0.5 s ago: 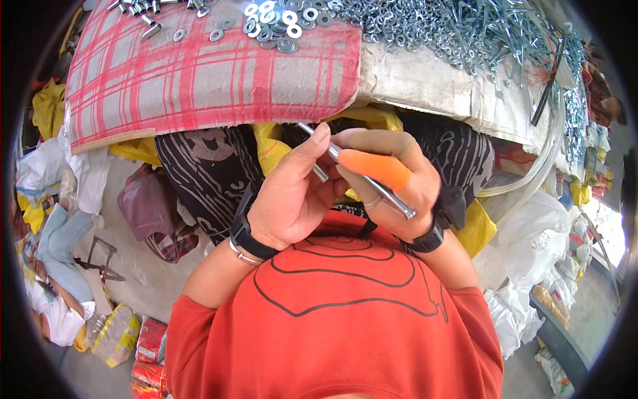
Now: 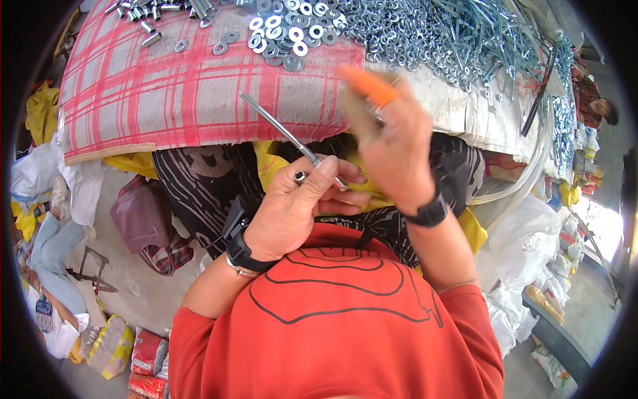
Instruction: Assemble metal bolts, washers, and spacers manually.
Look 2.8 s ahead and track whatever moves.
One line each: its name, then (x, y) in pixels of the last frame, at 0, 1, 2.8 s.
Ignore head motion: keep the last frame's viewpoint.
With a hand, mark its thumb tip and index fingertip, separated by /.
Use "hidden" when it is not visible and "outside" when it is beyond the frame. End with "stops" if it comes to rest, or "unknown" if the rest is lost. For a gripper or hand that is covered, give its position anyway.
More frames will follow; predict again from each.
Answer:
long steel bolt: (294, 142) (317, 125) (380, 145)
flat metal washer: hidden (331, 31) (411, 126)
left hand: (321, 160)/(349, 168) (329, 163)/(338, 150) (347, 173)/(352, 158)
right hand: (347, 101)/(346, 71) (346, 46)/(341, 32) (417, 135)/(413, 115)

